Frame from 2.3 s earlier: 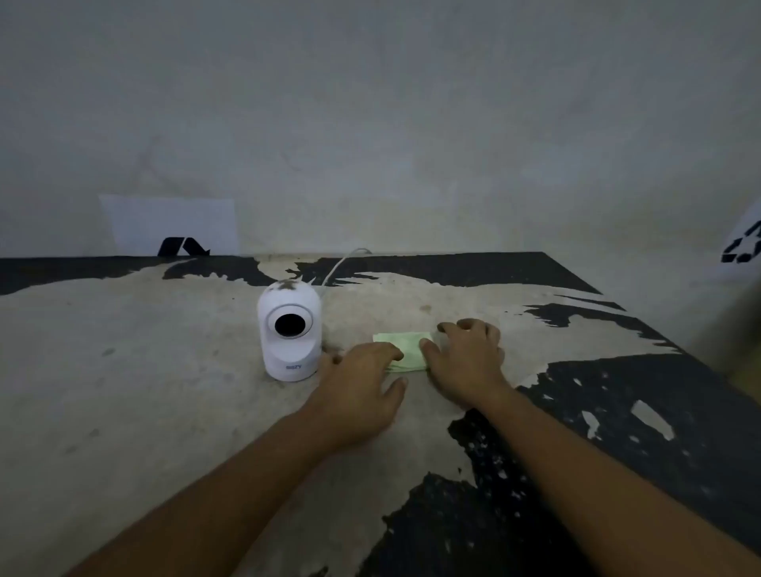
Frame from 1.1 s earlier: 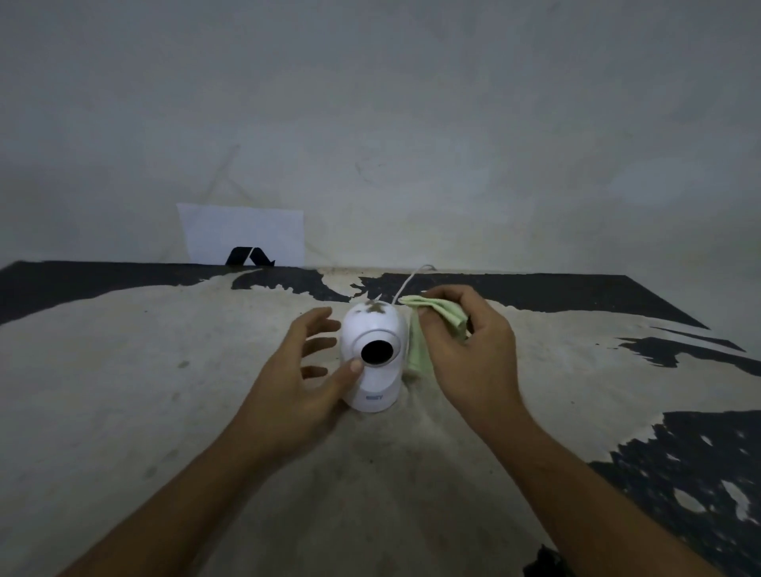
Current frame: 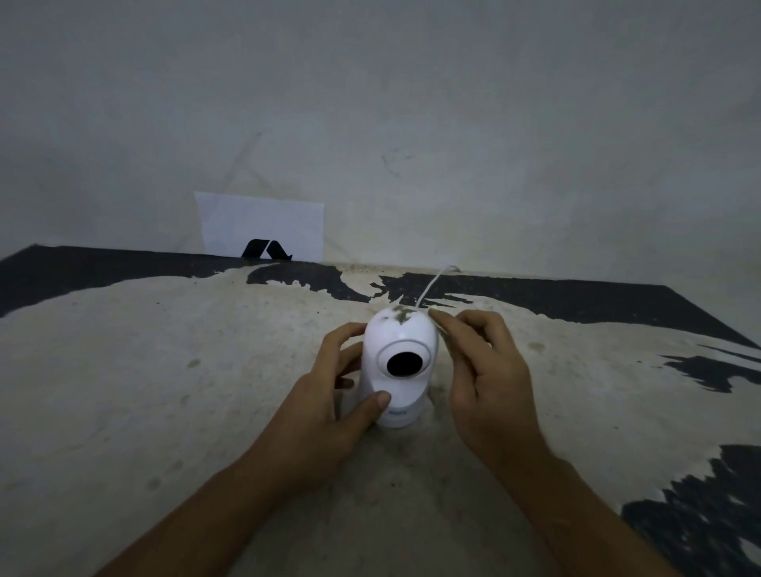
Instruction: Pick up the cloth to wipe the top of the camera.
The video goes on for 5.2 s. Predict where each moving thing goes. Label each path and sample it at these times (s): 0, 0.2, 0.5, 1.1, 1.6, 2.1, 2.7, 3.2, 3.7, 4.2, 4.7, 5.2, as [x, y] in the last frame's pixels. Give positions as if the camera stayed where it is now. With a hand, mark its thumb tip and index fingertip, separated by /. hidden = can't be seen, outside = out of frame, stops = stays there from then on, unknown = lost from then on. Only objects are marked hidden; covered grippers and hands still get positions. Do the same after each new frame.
light green cloth: [438, 325] [437, 325] [443, 335] [433, 318] [431, 329] [413, 315] [427, 304] [414, 308] [429, 311] [437, 317] [432, 315] [416, 320]
right hand: [457, 343]/[443, 311] [444, 348]/[427, 321] [457, 350]/[445, 319] [444, 346]/[437, 320] [438, 350]/[424, 320] [441, 334]/[424, 313] [449, 330]/[436, 306] [442, 338]/[427, 308] [442, 328]/[423, 302] [453, 328]/[427, 303] [453, 322]/[436, 304] [427, 350]/[421, 324]

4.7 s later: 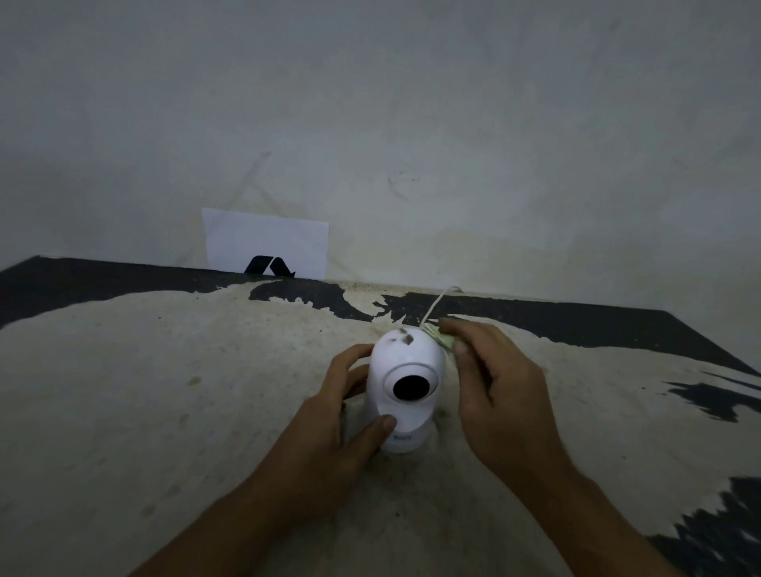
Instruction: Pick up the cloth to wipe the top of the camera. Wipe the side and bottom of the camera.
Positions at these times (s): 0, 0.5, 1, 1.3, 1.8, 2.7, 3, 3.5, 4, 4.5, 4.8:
light green cloth: [440, 338] [425, 343] [439, 338] [414, 355] [410, 344] [401, 352] [420, 371] [425, 384] [379, 373] [385, 357] [364, 387]
left hand: [404, 423]/[385, 346] [402, 420]/[384, 349] [402, 424]/[382, 344] [404, 426]/[384, 345] [402, 426]/[383, 348] [401, 422]/[375, 343] [402, 422]/[379, 343] [358, 403]/[343, 362] [383, 381]/[370, 349] [383, 378]/[378, 344] [367, 380]/[366, 367]
right hand: [461, 346]/[443, 327] [436, 375]/[429, 347] [454, 374]/[441, 343] [422, 393]/[408, 356] [412, 389]/[410, 344] [416, 390]/[412, 359] [415, 392]/[402, 363] [422, 394]/[423, 373] [398, 403]/[415, 333] [416, 393]/[438, 329] [409, 401]/[431, 332]

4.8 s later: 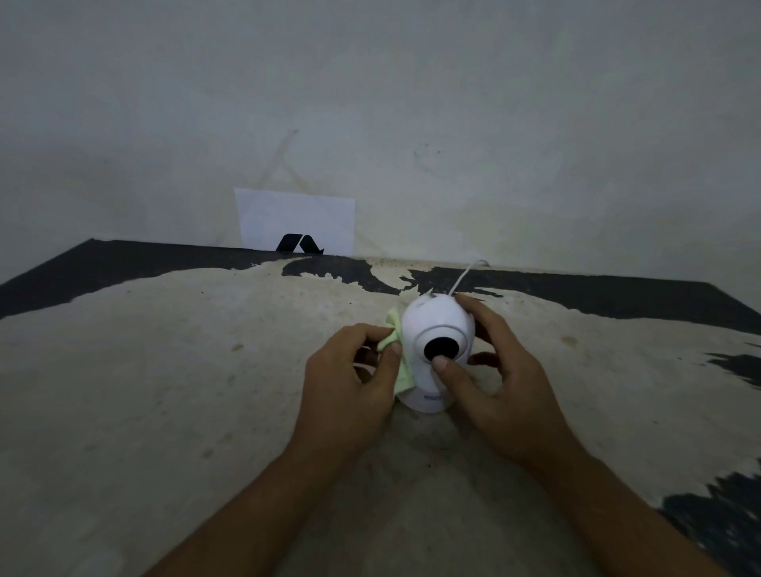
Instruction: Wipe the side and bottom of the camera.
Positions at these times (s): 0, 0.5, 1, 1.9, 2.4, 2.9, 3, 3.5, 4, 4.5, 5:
light green cloth: [396, 349] [401, 331] [395, 354] [431, 296] [437, 293] [441, 293] [428, 290] [387, 352] [395, 382] [430, 331] [429, 399]
left hand: [398, 342]/[398, 331] [395, 338]/[401, 325] [393, 344]/[400, 330] [420, 288]/[433, 272] [430, 278]/[444, 268] [428, 280]/[442, 274] [417, 286]/[428, 284] [390, 329]/[397, 327] [396, 362]/[398, 363] [425, 346]/[424, 329] [433, 395]/[430, 382]

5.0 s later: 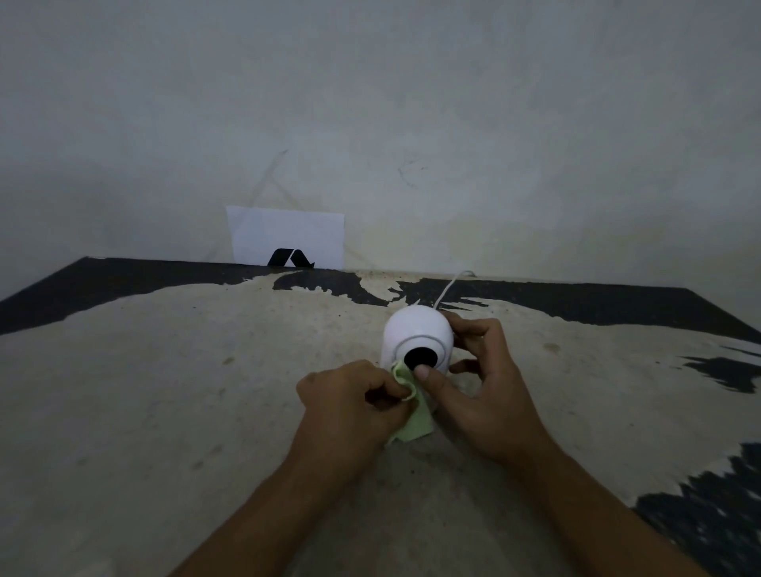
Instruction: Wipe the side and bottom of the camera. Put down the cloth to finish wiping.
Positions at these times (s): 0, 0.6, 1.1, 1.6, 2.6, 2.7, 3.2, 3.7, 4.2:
light green cloth: [411, 407] [404, 316] [429, 311] [448, 319] [418, 395] [428, 392] [469, 360] [527, 374] [543, 376]
left hand: [415, 403]/[412, 390] [386, 329]/[398, 315] [416, 308]/[424, 265] [406, 349]/[404, 307] [399, 359]/[396, 306] [401, 359]/[398, 305] [402, 351]/[382, 305] [557, 428]/[529, 384] [521, 386]/[525, 377]
right hand: [419, 372]/[443, 319] [416, 367]/[442, 320] [438, 348]/[461, 287] [456, 351]/[448, 327] [412, 421]/[410, 412] [425, 412]/[427, 406] [483, 364]/[490, 349] [564, 381]/[568, 371] [569, 378]/[572, 356]

